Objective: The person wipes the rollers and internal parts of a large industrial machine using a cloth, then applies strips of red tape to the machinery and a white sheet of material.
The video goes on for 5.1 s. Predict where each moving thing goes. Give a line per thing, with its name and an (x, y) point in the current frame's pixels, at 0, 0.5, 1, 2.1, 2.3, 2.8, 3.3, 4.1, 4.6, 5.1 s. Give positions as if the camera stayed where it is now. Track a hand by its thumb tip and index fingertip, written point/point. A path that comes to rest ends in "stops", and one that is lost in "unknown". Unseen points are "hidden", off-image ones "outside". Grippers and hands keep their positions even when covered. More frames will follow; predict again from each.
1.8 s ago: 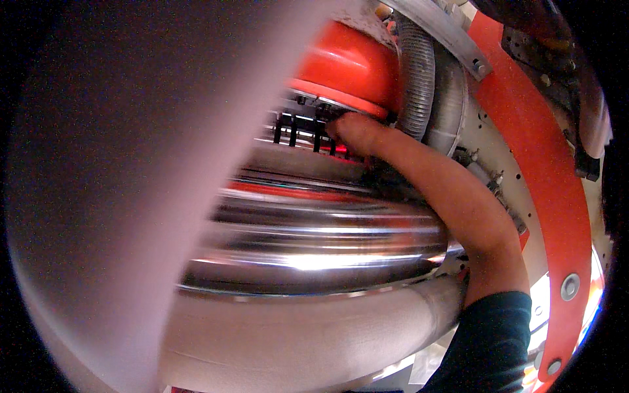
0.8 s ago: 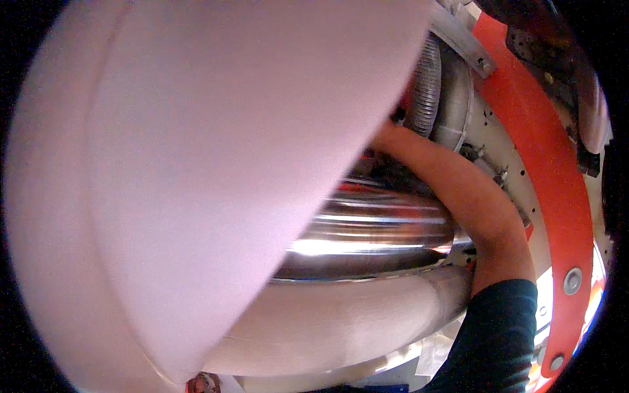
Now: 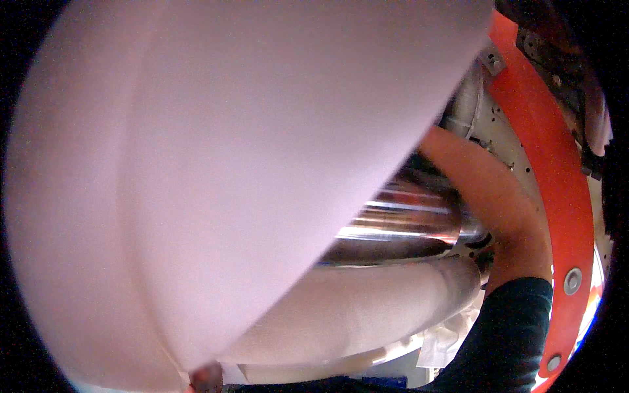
red tape roll: (206, 377) (209, 380) (209, 377) (208, 371) (210, 371) (206, 372) outside outside outside (297, 360)
utility knife: hidden hidden hidden hidden hidden outside outside outside outside (347, 363)
left hand: (198, 368)/(194, 352) (193, 366)/(194, 354) (181, 371)/(189, 368) outside/(196, 382) outside/(196, 382) outside/(205, 372) outside outside outside (297, 367)/(303, 358)
right hand: (366, 132)/(358, 130) (379, 138)/(374, 133) (372, 133)/(365, 130) (370, 155)/(361, 141) (378, 141)/(368, 133) (442, 160)/(445, 156) outside outside outside (316, 366)/(319, 353)

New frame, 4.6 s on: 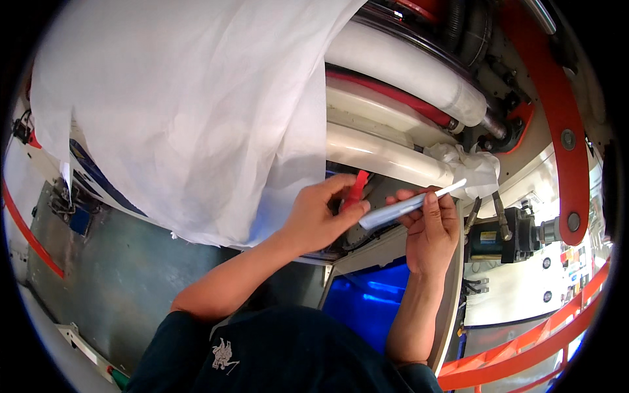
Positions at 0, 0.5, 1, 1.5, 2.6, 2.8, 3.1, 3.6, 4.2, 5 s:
red tape roll: (355, 192) (357, 158) (358, 166) (354, 171) (350, 196) (351, 195) (350, 194) (361, 182) (337, 177) (285, 156)
utility knife: (405, 206) (397, 154) (387, 150) (382, 147) (386, 140) (388, 141) (380, 160) (369, 167) (319, 217) (257, 196)
left hand: (361, 203)/(361, 189) (357, 162)/(360, 162) (362, 175)/(362, 168) (360, 171)/(338, 170) (357, 181)/(354, 181) (358, 172)/(360, 178) (354, 172)/(356, 180) (361, 179)/(362, 182) (308, 195)/(339, 175) (235, 180)/(285, 150)
right hand: (431, 194)/(421, 191) (374, 150)/(376, 148) (370, 154)/(372, 157) (369, 147)/(372, 148) (360, 143)/(381, 146) (375, 145)/(388, 147) (388, 169)/(394, 167) (381, 172)/(385, 172) (322, 227)/(322, 213) (380, 167)/(381, 169)

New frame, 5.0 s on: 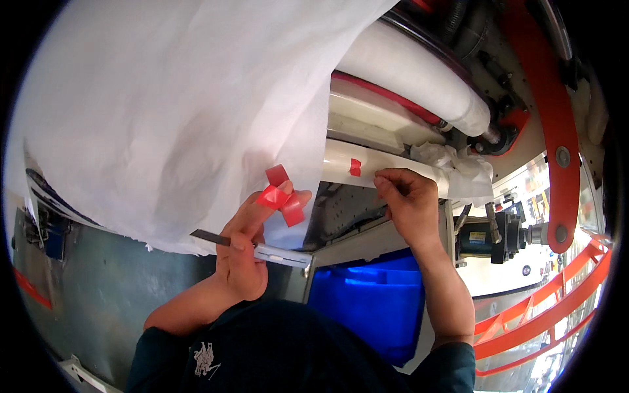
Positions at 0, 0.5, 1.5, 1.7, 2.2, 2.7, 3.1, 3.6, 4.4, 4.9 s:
red tape roll: (284, 196) (273, 149) (274, 140) (273, 139) (275, 148) (240, 171) (230, 177) (248, 182) (252, 165) (252, 172)
utility knife: (258, 251) (237, 207) (238, 184) (237, 183) (245, 189) (237, 211) hidden hidden hidden hidden
small piece of red tape: (355, 167) (355, 168) (356, 169) (355, 167) (374, 160) (456, 23) hidden hidden hidden hidden
left hand: (230, 241)/(278, 181) (207, 199)/(280, 150) (218, 187)/(286, 152) (218, 190)/(286, 150) (223, 193)/(281, 161) (212, 187)/(229, 172) (220, 195)/(233, 173) (220, 187)/(235, 175) (240, 177)/(257, 186) (249, 181)/(233, 209)
right hand: (379, 181)/(378, 182) (365, 178)/(359, 182) (366, 183)/(358, 187) (363, 181)/(356, 184) (378, 177)/(380, 183) (463, 29)/(463, 30) (416, 28)/(416, 23) (405, 28)/(401, 27) (394, 23)/(396, 27) (391, 23)/(391, 24)

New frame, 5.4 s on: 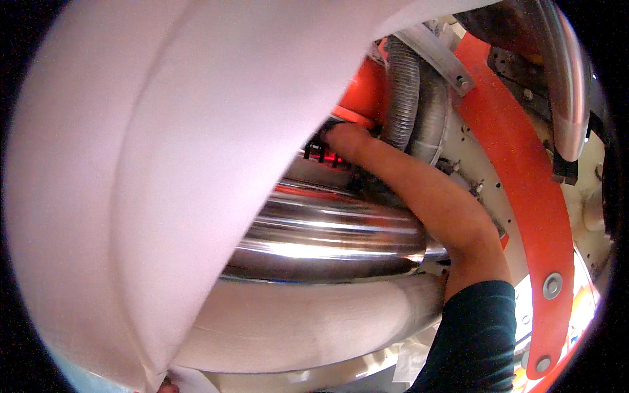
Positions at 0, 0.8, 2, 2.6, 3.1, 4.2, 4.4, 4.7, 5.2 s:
red tape roll: (167, 386) (174, 392) (174, 392) (178, 392) (181, 387) (181, 392) (181, 389) (174, 388) (157, 384)
left hand: outside outside/(163, 392) outside/(173, 379) outside/(180, 383) outside/(178, 373) outside/(184, 379) outside/(184, 377) outside/(178, 374) outside/(149, 363)
right hand: (331, 144)/(328, 141) (332, 144)/(333, 143) (354, 162)/(347, 154) (346, 172)/(339, 165) (349, 176)/(343, 167) (344, 174)/(337, 165) (341, 173)/(339, 163) (340, 170)/(337, 161) (395, 197)/(406, 189)

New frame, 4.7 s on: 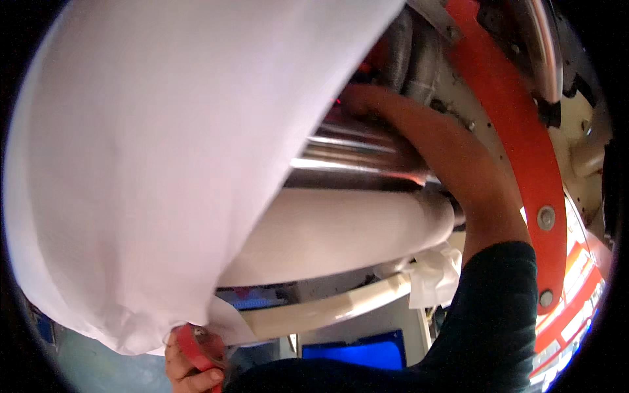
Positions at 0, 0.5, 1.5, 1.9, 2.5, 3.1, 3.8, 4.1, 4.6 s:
red tape roll: (200, 349) (183, 348) outside hidden hidden hidden hidden hidden hidden
crumpled white cloth: (432, 276) (432, 276) (416, 235) (243, 296) hidden hidden hidden hidden hidden
left hand: (219, 375)/(202, 332) (185, 368)/(172, 327) outside unknown
right hand: (336, 115)/(331, 107) (394, 124)/(402, 119) (431, 223)/(430, 203) unknown

